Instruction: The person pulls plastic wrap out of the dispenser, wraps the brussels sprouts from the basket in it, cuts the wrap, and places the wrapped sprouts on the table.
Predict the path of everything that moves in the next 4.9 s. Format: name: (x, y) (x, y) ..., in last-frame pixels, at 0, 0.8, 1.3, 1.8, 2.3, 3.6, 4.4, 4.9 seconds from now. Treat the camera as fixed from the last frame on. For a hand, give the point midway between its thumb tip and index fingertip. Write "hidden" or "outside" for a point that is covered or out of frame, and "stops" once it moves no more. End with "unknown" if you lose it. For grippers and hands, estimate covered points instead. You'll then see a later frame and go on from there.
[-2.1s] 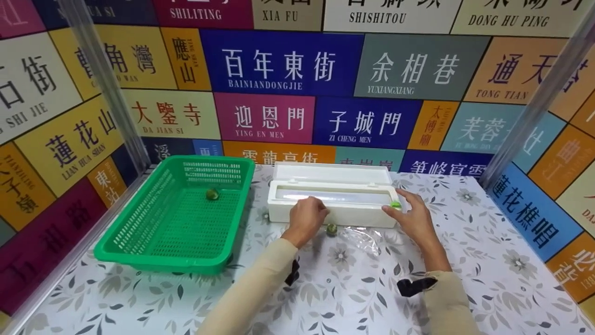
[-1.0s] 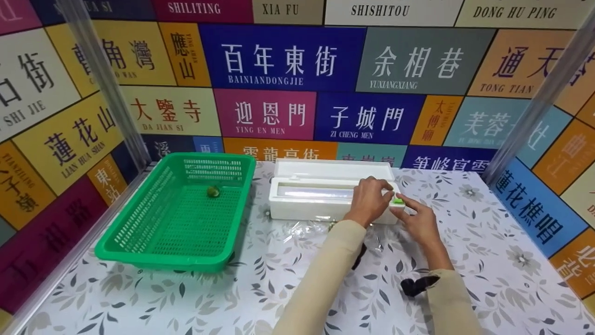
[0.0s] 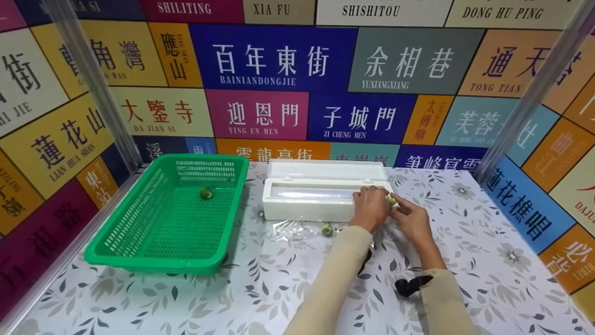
green slide cutter: (391, 200) (389, 200) (387, 200) (379, 200) (365, 200) (315, 197) (278, 197) (275, 197)
left hand: (395, 194) (389, 197) (388, 198) (379, 198) (364, 196) (317, 191) (280, 189) (276, 188)

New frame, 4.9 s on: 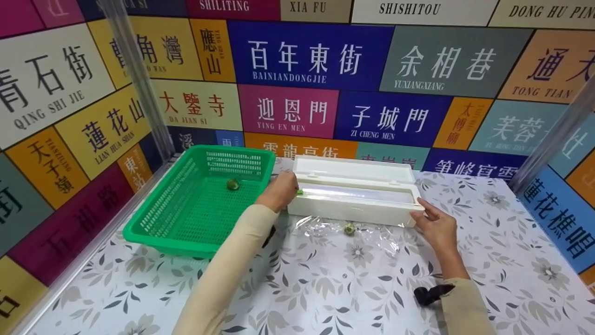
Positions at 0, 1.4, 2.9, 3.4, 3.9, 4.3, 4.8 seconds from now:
clear plastic wrap sheet: (350, 233) (350, 233) (350, 233) (354, 224) (356, 223) (359, 224) (362, 224)
left hand: (301, 184) (308, 184) (314, 194) (312, 194) (308, 195) (304, 200) (306, 199)

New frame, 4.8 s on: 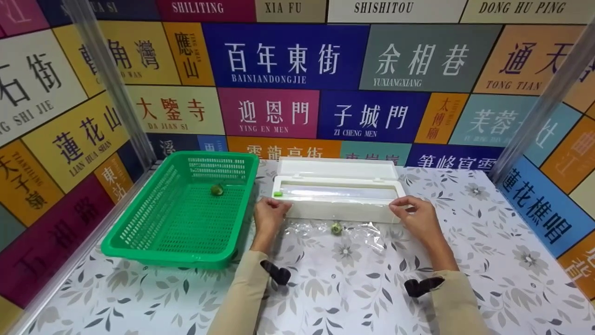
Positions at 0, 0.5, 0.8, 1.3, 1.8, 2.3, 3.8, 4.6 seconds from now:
left hand: (291, 201) (291, 205) (290, 206) (291, 223) (286, 230) (315, 212) (338, 225) (334, 231)
right hand: (397, 202) (398, 203) (397, 207) (397, 221) (393, 231) (378, 211) (345, 229) (343, 235)

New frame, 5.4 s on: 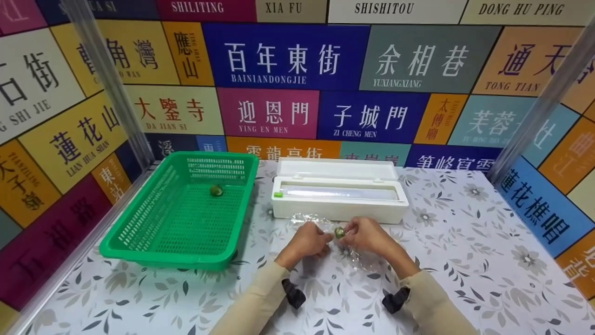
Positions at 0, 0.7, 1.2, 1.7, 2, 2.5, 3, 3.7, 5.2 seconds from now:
clear plastic wrap sheet: (338, 239) (341, 258) (331, 260) (328, 256) (327, 256) (323, 243) (323, 241) (326, 240) (325, 248)
brussels sprout: (338, 233) (334, 245) (330, 245) (326, 241) (327, 241) (320, 246) (318, 245) (324, 247) (324, 250)
left hand: (336, 237) (340, 239) (334, 238) (331, 237) (332, 239) (331, 241) (329, 247) stops
right hand: (348, 234) (343, 245) stops

